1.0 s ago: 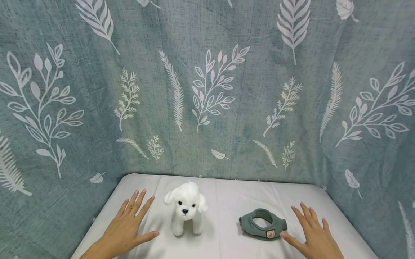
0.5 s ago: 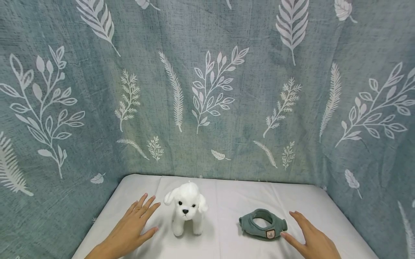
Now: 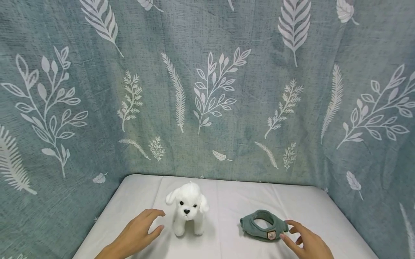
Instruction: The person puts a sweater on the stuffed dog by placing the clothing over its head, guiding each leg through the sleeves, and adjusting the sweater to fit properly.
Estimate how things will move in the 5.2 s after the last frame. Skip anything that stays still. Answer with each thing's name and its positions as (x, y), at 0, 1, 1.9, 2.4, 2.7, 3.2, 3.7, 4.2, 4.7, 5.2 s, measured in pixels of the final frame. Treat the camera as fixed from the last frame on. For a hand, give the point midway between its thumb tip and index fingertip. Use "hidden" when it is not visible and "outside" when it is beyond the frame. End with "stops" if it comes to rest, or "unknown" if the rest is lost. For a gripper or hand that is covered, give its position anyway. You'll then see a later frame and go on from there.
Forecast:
left hand: (171, 218) (192, 229) (212, 232) (221, 230) (226, 229) (232, 229) (239, 226) (245, 224) (255, 223) (259, 222)
right hand: (284, 225) (276, 227) (275, 227) (274, 225) (275, 224) (275, 223) (278, 223) (277, 223) (276, 221) (272, 223)

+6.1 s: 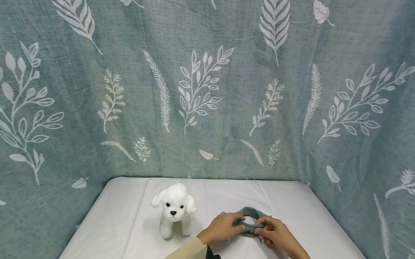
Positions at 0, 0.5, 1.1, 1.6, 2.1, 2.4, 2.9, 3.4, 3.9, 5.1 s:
green dog sweater: (250, 223) (250, 225) (250, 226) (250, 225) (249, 224) (248, 222) (247, 217) (244, 214) (241, 209) (231, 198)
left hand: (249, 220) (249, 223) (249, 223) (248, 221) (247, 219) (245, 217) (242, 214) (240, 211) (237, 205) (226, 193)
right hand: (257, 223) (258, 220) (260, 222) (261, 220) (260, 217) (259, 216) (257, 212) (255, 209) (251, 205) (242, 193)

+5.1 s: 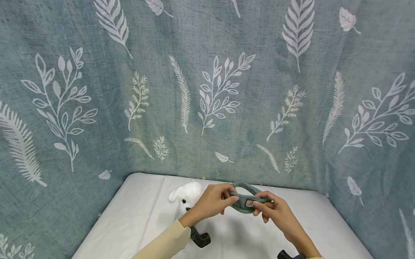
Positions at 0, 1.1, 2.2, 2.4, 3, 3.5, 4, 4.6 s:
white stuffed dog: (187, 200) (187, 200) (187, 200) (187, 200) (187, 200) (187, 200) (187, 200) (191, 211)
green dog sweater: (246, 200) (225, 190) (200, 188) (196, 189) (191, 193) (192, 196) (191, 199) (193, 201)
left hand: (242, 195) (221, 184) (198, 182) (194, 183) (188, 187) (189, 187) (193, 187) (192, 189)
right hand: (257, 197) (237, 187) (213, 185) (209, 186) (204, 189) stops

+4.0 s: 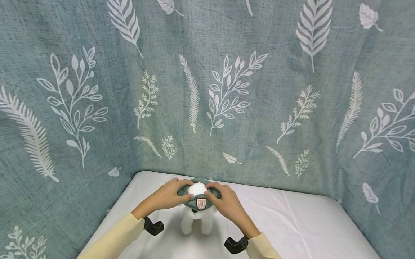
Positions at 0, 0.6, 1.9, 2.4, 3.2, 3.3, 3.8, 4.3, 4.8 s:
white stuffed dog: (196, 212) (199, 213) (201, 209) (202, 207) (202, 205) (202, 204) (202, 204) (201, 204) (202, 208)
green dog sweater: (198, 199) (200, 202) (199, 207) (199, 214) (200, 212) (200, 210) (199, 211) (199, 212) (199, 218)
left hand: (200, 188) (199, 190) (197, 192) (197, 197) (197, 197) (197, 197) (198, 196) (198, 197) (198, 200)
right hand: (209, 187) (212, 189) (214, 193) (214, 199) (216, 199) (216, 198) (217, 200) (214, 199) (213, 202)

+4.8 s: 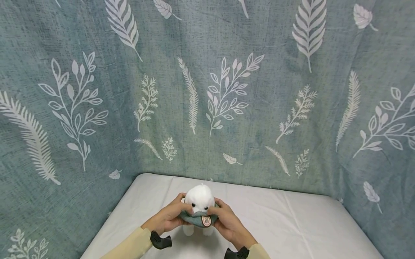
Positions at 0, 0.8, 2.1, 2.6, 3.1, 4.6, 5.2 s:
white stuffed dog: (199, 207) (200, 209) (198, 209) (198, 209) (198, 209) (206, 211) (206, 219)
green dog sweater: (199, 219) (199, 222) (199, 222) (198, 223) (198, 223) (206, 216) (207, 214)
left hand: (198, 201) (198, 203) (199, 201) (197, 203) (197, 203) (206, 200) (209, 205)

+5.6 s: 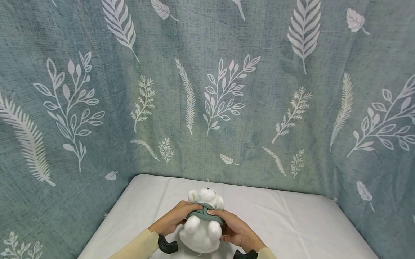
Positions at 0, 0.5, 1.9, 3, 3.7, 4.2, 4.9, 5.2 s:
white stuffed dog: (202, 222) (202, 225) (201, 227) (204, 235) stops
green dog sweater: (204, 214) (205, 210) (206, 208) (209, 210) (215, 216) (217, 217) (216, 220) (215, 222)
left hand: (207, 205) (207, 207) (205, 207) (216, 218) (213, 211) (222, 209) (219, 214) (219, 216)
right hand: (214, 209) (213, 212) (222, 210) (223, 212) (230, 214) (228, 213) (225, 213) (223, 215)

